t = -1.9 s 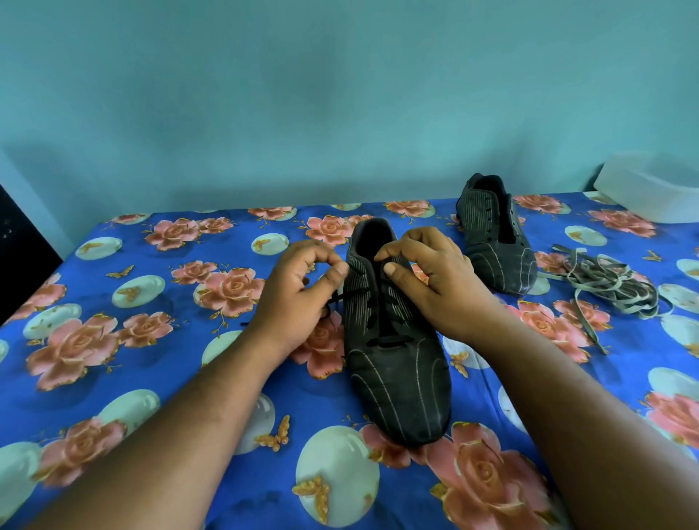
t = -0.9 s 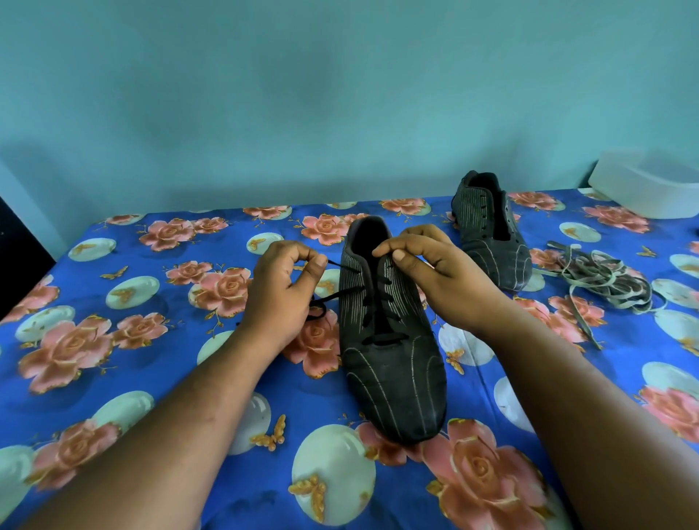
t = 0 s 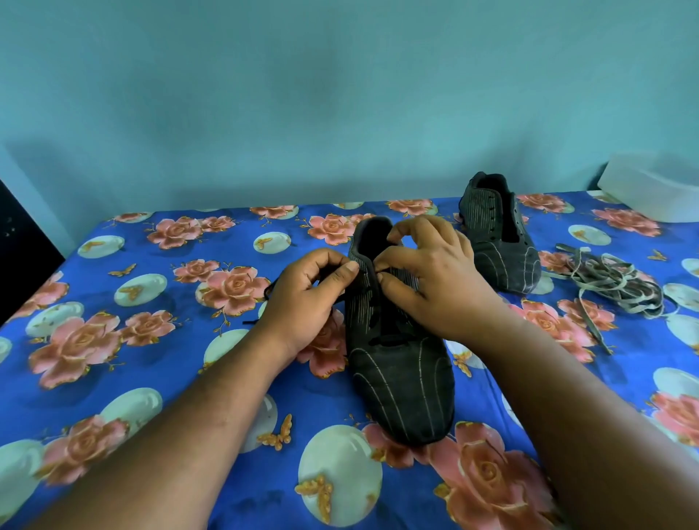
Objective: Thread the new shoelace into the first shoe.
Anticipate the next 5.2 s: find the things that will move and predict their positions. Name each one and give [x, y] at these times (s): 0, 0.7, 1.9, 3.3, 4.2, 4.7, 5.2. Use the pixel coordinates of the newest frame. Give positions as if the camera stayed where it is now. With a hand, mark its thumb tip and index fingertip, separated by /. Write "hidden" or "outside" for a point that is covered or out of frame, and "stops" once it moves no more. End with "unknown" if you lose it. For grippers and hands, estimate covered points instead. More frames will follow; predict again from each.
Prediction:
black shoelace: [369, 293] [370, 291] [349, 281] [358, 296] [373, 279] [415, 254] [426, 267]
left hand: [352, 263]/[356, 275] [352, 265]/[357, 276] [320, 258]/[313, 275] [360, 292]/[344, 290] [363, 275]/[378, 260] [374, 277]/[375, 290] [377, 286]/[371, 302]
right hand: [381, 274]/[375, 270] [374, 268]/[370, 267] [402, 245]/[381, 254] [393, 258]/[387, 239] [372, 265]/[368, 258] [463, 197]/[451, 213] [548, 198]/[530, 213]

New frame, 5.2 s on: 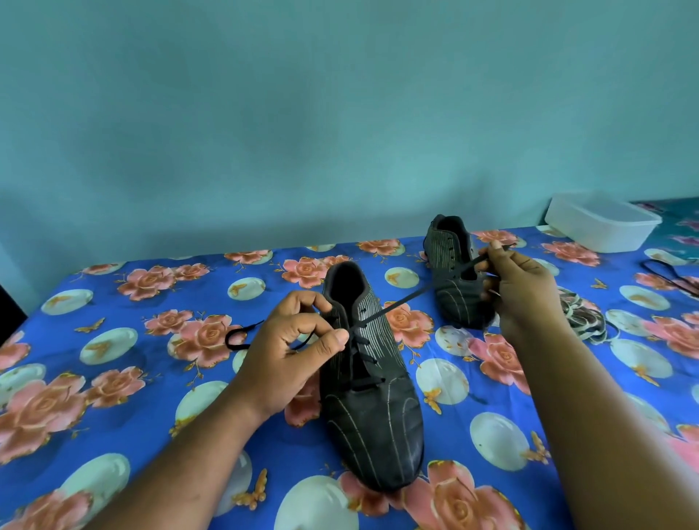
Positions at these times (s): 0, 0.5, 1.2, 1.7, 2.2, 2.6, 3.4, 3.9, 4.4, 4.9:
black shoelace: [393, 307] [371, 320] [353, 321] [362, 326] [356, 315] [354, 315] [357, 317] [385, 296] [360, 325] [356, 325]
left hand: [344, 333]/[341, 347] [335, 311]/[339, 294] [342, 312]/[344, 294] [328, 299]/[331, 294] [344, 303]/[346, 301] [340, 307]/[342, 306] [351, 304]/[354, 298] [321, 306]/[323, 296] [320, 327]/[320, 331] [306, 310]/[308, 326]
right hand: [494, 241]/[481, 254] [376, 285]/[382, 283] [354, 308]/[361, 311] [369, 304]/[387, 312] [366, 308]/[352, 291] [374, 302]/[358, 292] [369, 311]/[367, 311] [435, 256]/[428, 262] [397, 306]/[401, 311] [377, 322]/[388, 321]

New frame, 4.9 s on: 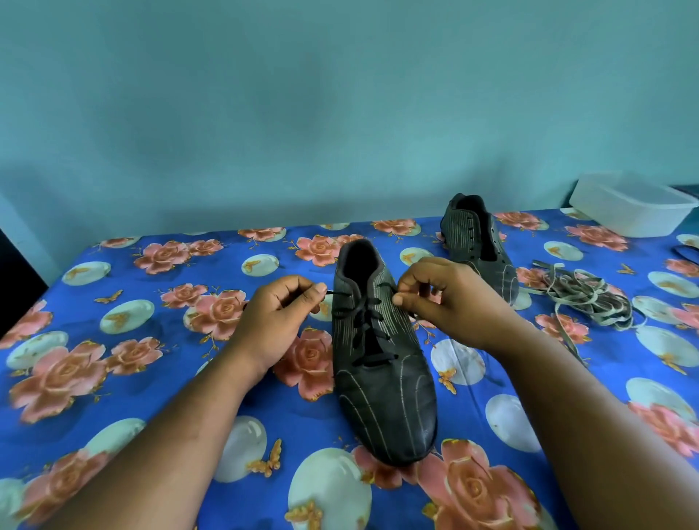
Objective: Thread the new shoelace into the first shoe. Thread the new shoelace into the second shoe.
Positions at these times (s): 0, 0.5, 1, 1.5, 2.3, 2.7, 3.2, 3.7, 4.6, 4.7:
black shoe with white stitching: [381, 353] [381, 353] [381, 353] [381, 353] [381, 353] [372, 347] [233, 276] [194, 275] [205, 275] [205, 275]
black shoe with white stitching: [477, 248] [477, 248] [477, 248] [477, 248] [477, 248] [477, 248] [477, 248] [477, 248] [504, 257] [506, 257]
black shoelace: [371, 303] [375, 299] [374, 298] [374, 306] [385, 356] [373, 331] [234, 262] [193, 262] [201, 268] [201, 268]
left hand: [321, 286]/[323, 302] [329, 295]/[330, 307] [324, 285]/[322, 299] [318, 323]/[311, 346] [368, 463]/[365, 462] [384, 425]/[375, 388] [225, 329]/[213, 309] [186, 312]/[180, 292] [501, 289]/[488, 272] [496, 294]/[488, 276]
right hand: [393, 300]/[404, 299] [451, 251]/[454, 258] [448, 239]/[446, 249] [436, 308]/[458, 331] [451, 465]/[456, 494] [399, 400]/[409, 367] [243, 314]/[268, 291] [202, 303]/[228, 286] [501, 280]/[498, 280] [502, 287]/[497, 281]

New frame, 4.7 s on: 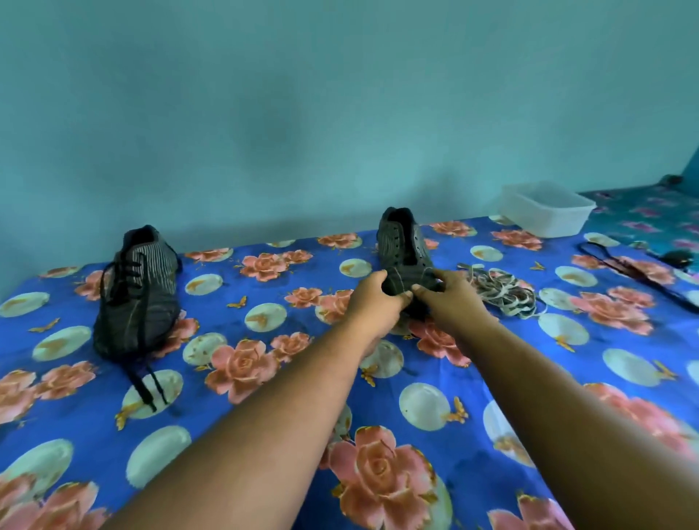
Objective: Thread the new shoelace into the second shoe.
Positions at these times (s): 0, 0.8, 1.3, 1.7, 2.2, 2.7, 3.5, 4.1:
black shoe with white stitching: [405, 259] [334, 368] stops
black shoelace: [636, 275] [636, 275] [636, 275] [636, 275] [647, 293] [650, 298] [496, 338] [552, 423]
left hand: [410, 294]/[405, 278] [344, 463]/[300, 395] [547, 408]/[516, 342] [689, 399]/[656, 352] [697, 405]/[668, 366] [661, 373]/[676, 369] [307, 413]/[317, 427] [298, 412]/[288, 432]
right hand: [416, 287]/[412, 282] [353, 451]/[372, 395] [551, 411]/[555, 382] outside outside [681, 358]/[676, 371] [525, 358]/[532, 365] [346, 426]/[364, 454]

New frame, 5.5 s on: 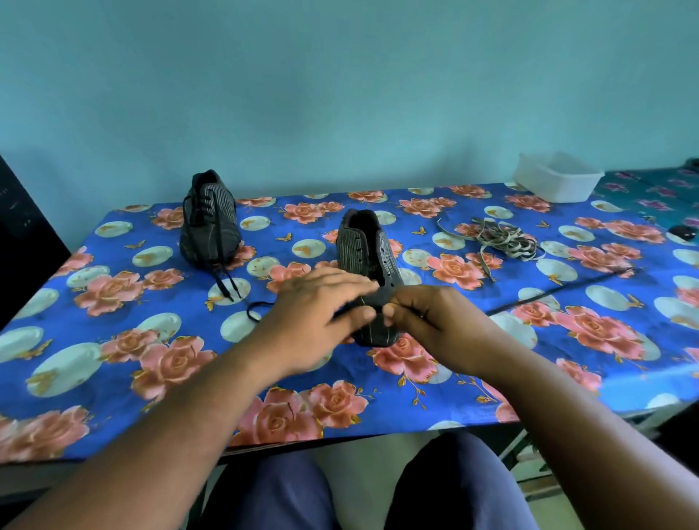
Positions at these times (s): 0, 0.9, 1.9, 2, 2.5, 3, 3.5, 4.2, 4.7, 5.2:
black shoelace: [497, 309] [386, 304] [316, 290] [317, 292] [326, 310] [375, 304] [380, 306] stops
left hand: [375, 310]/[375, 293] [348, 293]/[345, 300] [276, 274]/[270, 296] [277, 283]/[271, 302] [313, 293]/[301, 298] [375, 269]/[375, 272] [384, 275]/[384, 280] [382, 275]/[388, 277] [386, 278]/[386, 287] [381, 276]/[381, 287]
right hand: [388, 308]/[396, 328] [426, 307]/[434, 326] [466, 304]/[461, 321] [468, 292]/[466, 311] [430, 256]/[433, 268] [407, 274]/[413, 280] [403, 277]/[410, 284] [400, 276]/[400, 280] [396, 282]/[411, 287] [398, 293]/[394, 287]

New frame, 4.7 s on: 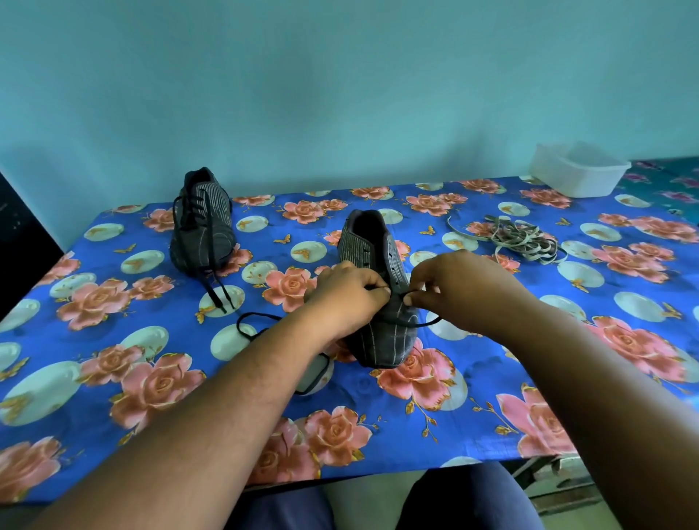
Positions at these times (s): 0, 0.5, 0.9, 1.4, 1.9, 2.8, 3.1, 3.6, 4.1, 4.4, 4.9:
black shoe with white stitching: [379, 287] [378, 288] [376, 289] [376, 285] [376, 285] [374, 289] [370, 289] [363, 280] [370, 288] stops
black shoelace: [390, 321] [389, 322] [370, 316] [270, 338] [258, 343] [258, 343] [289, 341] [308, 357] [316, 357] [322, 356] [328, 353]
left hand: [391, 288]/[391, 298] [386, 285]/[386, 297] [347, 258]/[356, 269] [405, 335]/[380, 284] [404, 333]/[381, 290] [392, 324]/[351, 256] [265, 313]/[269, 303] [311, 310]/[292, 316] [337, 296]/[342, 294] [347, 289]/[347, 292] [350, 288]/[349, 293]
right hand: [403, 293]/[420, 299] [404, 304]/[401, 298] [408, 310]/[402, 297] [417, 267]/[409, 270] [456, 266]/[487, 221] [445, 275]/[455, 249] [383, 298]/[381, 284] [340, 360]/[348, 356] [385, 282]/[380, 282] [382, 286]/[381, 292] [378, 287]/[367, 283]

